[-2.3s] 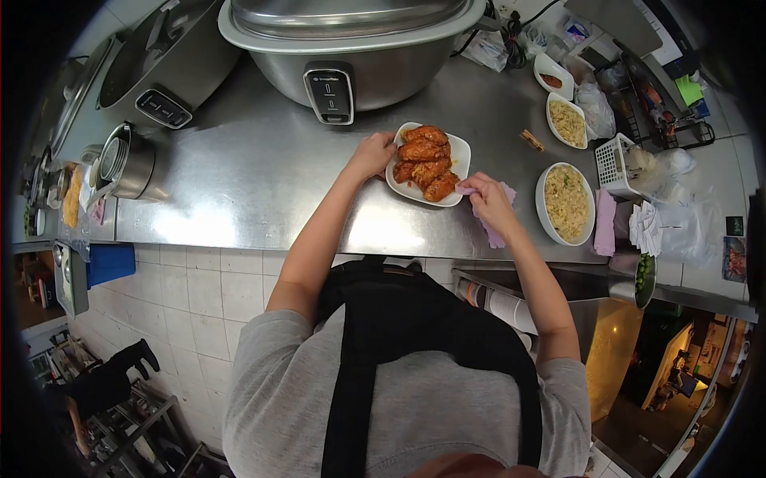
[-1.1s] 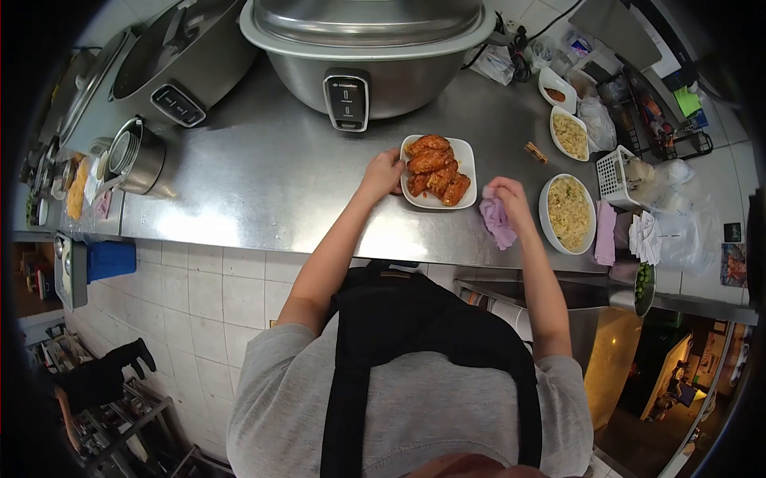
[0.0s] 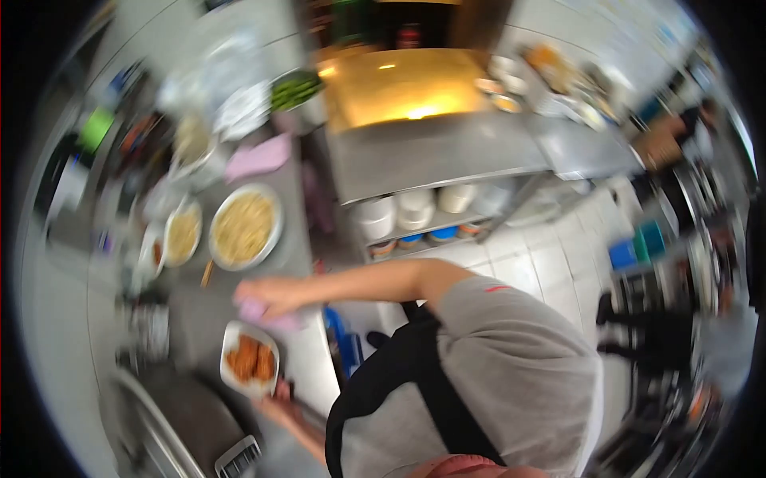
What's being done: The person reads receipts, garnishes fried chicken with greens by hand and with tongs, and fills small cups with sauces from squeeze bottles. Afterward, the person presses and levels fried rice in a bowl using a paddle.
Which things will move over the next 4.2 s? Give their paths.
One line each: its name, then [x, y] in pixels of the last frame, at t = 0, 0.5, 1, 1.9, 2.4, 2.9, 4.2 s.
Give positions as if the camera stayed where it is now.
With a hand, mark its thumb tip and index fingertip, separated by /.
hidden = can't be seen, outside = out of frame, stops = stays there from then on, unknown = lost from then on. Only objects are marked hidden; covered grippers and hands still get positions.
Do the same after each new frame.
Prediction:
white square dish of fried chicken: [250, 358] [362, 286] [496, 148] [473, 128] stops
crumpled pink cloth: [268, 314] [250, 308] stops
clear plastic tub of greens: hidden hidden hidden hidden [456, 258] [430, 218] [387, 218]
round clear plastic lid: hidden hidden hidden hidden [456, 253] [429, 208] [391, 204]
left hand: [258, 387]/[254, 382] [346, 325]/[328, 307] [481, 164]/[477, 156] [438, 298]/[423, 302] [409, 277]/[409, 281] [390, 236]/[413, 211] [363, 242]/[374, 216]
right hand: [272, 323]/[243, 301] [455, 257]/[449, 236] [559, 243]/[558, 234] [475, 226]/[473, 228] [483, 251]/[483, 253] [454, 189]/[450, 188] [439, 219]/[431, 205]

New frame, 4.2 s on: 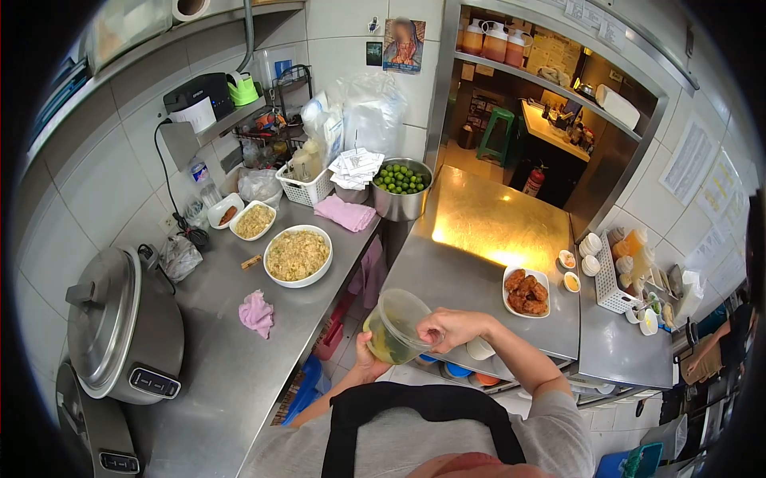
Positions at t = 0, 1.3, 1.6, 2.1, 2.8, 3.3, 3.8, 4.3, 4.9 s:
clear plastic tub of greens: [397, 326] [438, 312] [452, 315] [462, 304] [442, 298] [438, 330] [434, 340] [428, 337] [425, 331]
round clear plastic lid: [407, 318] [442, 271] stops
handful of green garnish leaves: hidden [430, 312] [438, 315] [519, 282] [529, 276] [514, 291] stops
left hand: [369, 332]/[393, 319] [399, 310]/[426, 292] [416, 309]/[442, 297] [429, 297]/[458, 289] [412, 293]/[441, 285] [409, 316]/[443, 315] [402, 325]/[437, 324] [397, 326]/[433, 322] [392, 322]/[428, 316]
right hand: [434, 353]/[435, 338] [467, 304]/[471, 290] [447, 325]/[450, 314] [517, 277]/[521, 272] [532, 257]/[532, 259] [496, 331]/[498, 328] [485, 307]/[484, 306] [538, 288]/[539, 290] [530, 288]/[532, 284]

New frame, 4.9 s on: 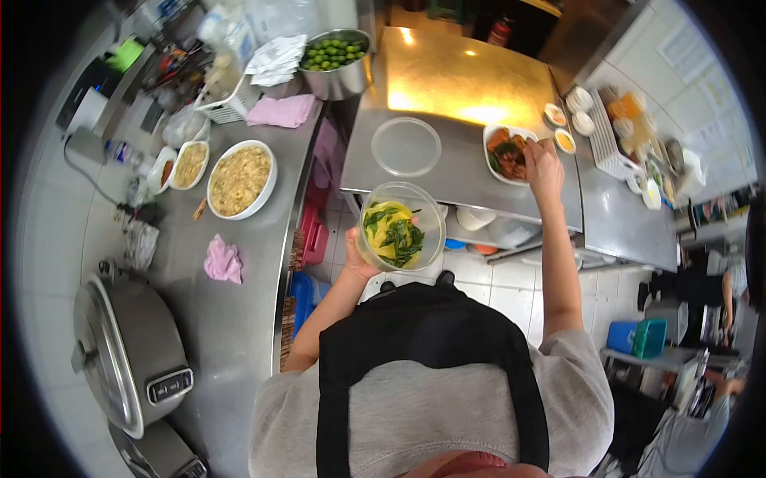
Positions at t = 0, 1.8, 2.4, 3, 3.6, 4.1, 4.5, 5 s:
white square dish of fried chicken: [510, 155] [510, 155] [510, 155] [513, 151] [476, 93] [470, 80] stops
clear plastic tub of greens: [401, 226] [481, 260] hidden hidden hidden hidden hidden hidden
round clear plastic lid: [406, 146] [483, 257] hidden hidden hidden hidden hidden hidden
left hand: [356, 227]/[400, 205] [394, 306]/[387, 306] [371, 285]/[366, 279] [374, 222]/[375, 210] [377, 168]/[377, 159] [320, 164]/[317, 154] [302, 180]/[297, 168] [364, 153]/[351, 130]
right hand: [521, 153]/[523, 148] [490, 272]/[492, 272] [485, 278]/[479, 269] [551, 172]/[549, 169] [508, 105]/[506, 102] unknown

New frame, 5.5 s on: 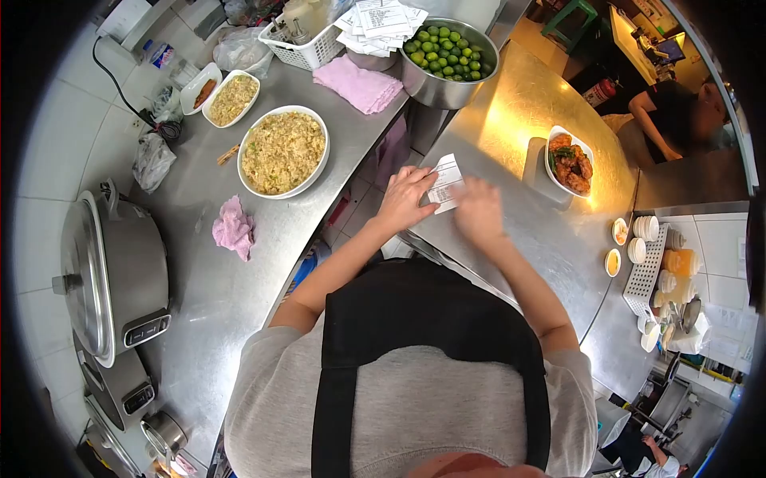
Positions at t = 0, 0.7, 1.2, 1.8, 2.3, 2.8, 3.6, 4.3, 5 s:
white paper receipt: [445, 183] [388, 16] [379, 21] stops
wooden clothespin: hidden hidden hidden hidden hidden [262, 341] [368, 332] [584, 182] hidden
left hand: [435, 207]/[436, 176] outside [373, 86]/[370, 82] [351, 263]/[352, 256] [272, 325]/[271, 320] [262, 350]/[261, 341] [355, 335]/[348, 333] [434, 236]/[432, 218] [235, 219]/[220, 210]
right hand: [463, 202]/[460, 192] [508, 249]/[525, 230] [445, 146]/[440, 131] [378, 91]/[377, 87] [456, 183]/[448, 163] [470, 282]/[469, 264] [396, 333]/[386, 319] [585, 186]/[597, 173] [573, 174]/[582, 172]

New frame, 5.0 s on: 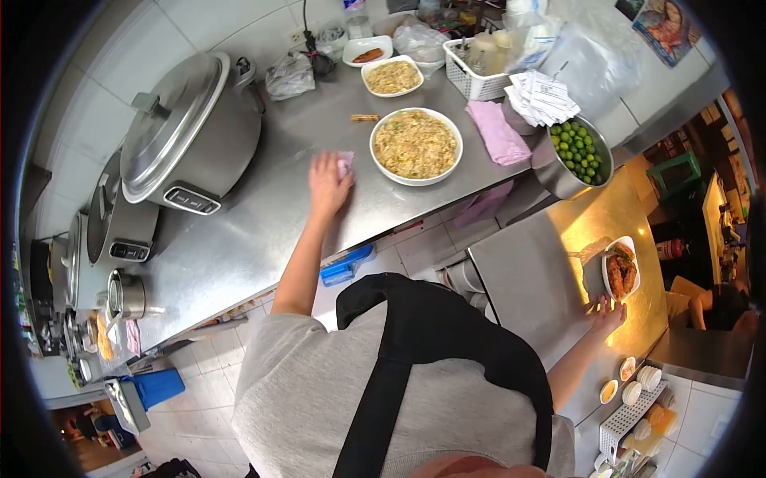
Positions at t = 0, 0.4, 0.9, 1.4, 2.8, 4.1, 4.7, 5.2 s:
crumpled pink cloth: [342, 165] [420, 229] [330, 166] stops
left hand: [343, 170]/[336, 154] [406, 230]/[421, 218] [465, 212]/[468, 162] [541, 329]/[569, 301] [439, 181]/[439, 145] unknown
right hand: [617, 300]/[624, 303] [624, 303]/[637, 305] [574, 296]/[596, 288] [533, 396]/[548, 396] unknown

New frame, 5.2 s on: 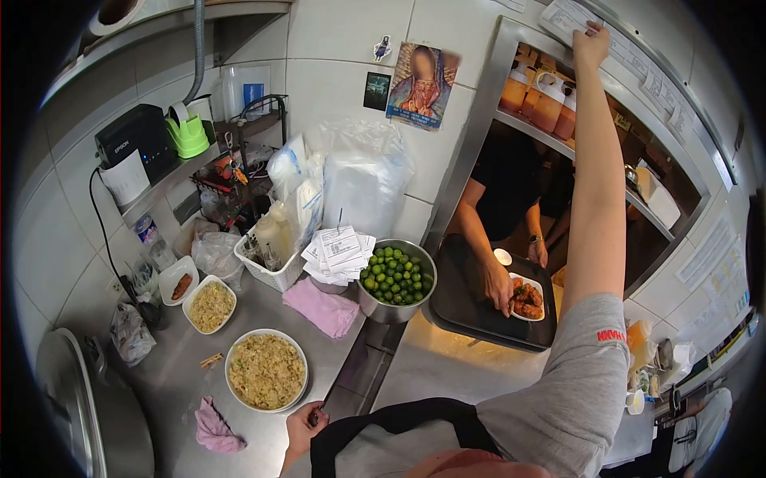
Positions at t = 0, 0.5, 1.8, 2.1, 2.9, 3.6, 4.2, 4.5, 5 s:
white paper receipt: [566, 19] [540, 12] outside [490, 0] [544, 17] hidden hidden hidden hidden
right hand: [574, 26]/[587, 23] [554, 20]/[546, 6] outside [546, 14]/outside [584, 33]/[585, 29] [628, 56]/[636, 47] [592, 28]/[593, 26] [624, 52]/[633, 43] [628, 59]/[624, 57]

